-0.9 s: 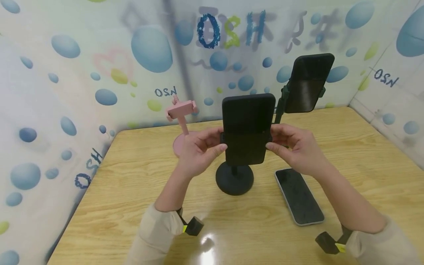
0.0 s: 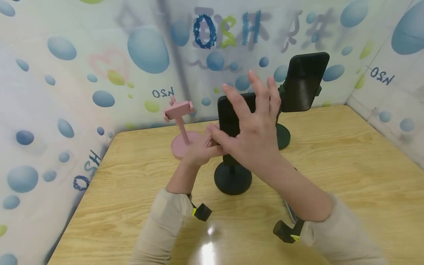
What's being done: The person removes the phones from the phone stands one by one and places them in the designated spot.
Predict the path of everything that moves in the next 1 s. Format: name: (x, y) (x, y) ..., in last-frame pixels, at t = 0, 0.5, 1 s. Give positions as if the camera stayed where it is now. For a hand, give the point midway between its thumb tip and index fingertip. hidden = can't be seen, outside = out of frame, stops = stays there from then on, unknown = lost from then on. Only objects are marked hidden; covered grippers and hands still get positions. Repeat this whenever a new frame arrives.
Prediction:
left hand: (230, 139) (224, 145) (227, 141)

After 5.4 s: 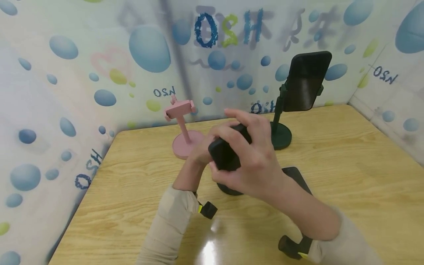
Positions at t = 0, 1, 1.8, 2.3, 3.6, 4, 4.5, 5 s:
black smartphone: (230, 151) (281, 161) (303, 165) (313, 169) (339, 186) (338, 190) (335, 192) (333, 194)
black phone stand: (229, 189) (234, 161) (234, 162) (235, 155) (230, 130) stops
left hand: (235, 133) (239, 133) (240, 135) (240, 131) (236, 105) (234, 102) stops
right hand: (212, 147) (264, 144) (285, 148) (294, 148) (315, 161) (313, 165) (308, 167) (305, 169)

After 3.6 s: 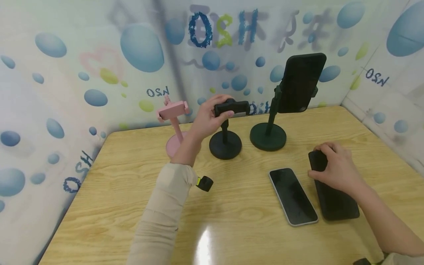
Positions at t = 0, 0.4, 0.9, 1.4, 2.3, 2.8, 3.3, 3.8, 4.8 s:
black smartphone: (333, 187) (331, 191) (329, 193) (326, 195) stops
left hand: (231, 106) (229, 103) (228, 102) (228, 100) (227, 99) (226, 97) (226, 97) (226, 97) (231, 131)
right hand: (309, 162) (307, 166) (302, 169) (299, 170) (298, 173) (298, 173) (298, 173) (298, 173) (298, 164)

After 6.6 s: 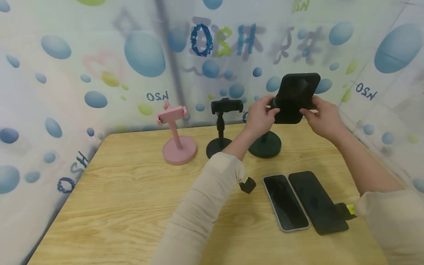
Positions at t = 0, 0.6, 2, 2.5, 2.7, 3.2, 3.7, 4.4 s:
black smartphone: (295, 98) (295, 104) (265, 119) (246, 126) (241, 129) (235, 139) (240, 142) (242, 143)
dark green phone stand: (268, 131) (269, 131) (242, 156) (227, 162) (222, 165) (218, 171) stops
left hand: (276, 104) (275, 108) (245, 128) (226, 135) (219, 139) (214, 151) (215, 155) (216, 155)
right hand: (299, 105) (298, 113) (271, 131) (252, 137) (248, 141) (243, 149) (246, 152) (247, 152)

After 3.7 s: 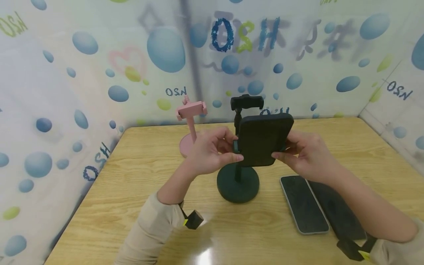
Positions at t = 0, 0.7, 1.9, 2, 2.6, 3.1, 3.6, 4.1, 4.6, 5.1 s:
black smartphone: (263, 140) (264, 141) (262, 140) (261, 140) (256, 135) stops
left hand: (235, 152) (236, 152) (250, 137) (249, 139) (249, 144) (246, 148) stops
right hand: (267, 150) (268, 150) (258, 124) (250, 127) (238, 127) (240, 127) stops

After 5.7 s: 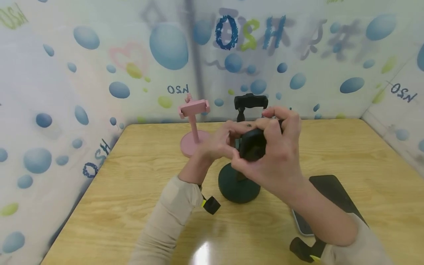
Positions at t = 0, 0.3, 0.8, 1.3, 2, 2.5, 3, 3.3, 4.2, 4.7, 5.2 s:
black smartphone: (256, 144) (253, 145) (254, 146) (253, 148) (255, 156) (258, 173) (272, 173) (290, 177) (369, 190) (392, 209) (387, 214)
dark green phone stand: (239, 173) (237, 174) (238, 176) (238, 177) (239, 188) (231, 181) (242, 172) (243, 170) (278, 150) (287, 135) (284, 133)
left hand: (248, 149) (247, 147) (251, 145) (255, 145) (255, 148) (255, 143) (259, 144) (264, 144) (298, 122) (314, 108) (310, 107)
right hand: (242, 138) (240, 139) (239, 139) (239, 140) (238, 150) (242, 165) (256, 166) (277, 162) (345, 164) (361, 183) (354, 190)

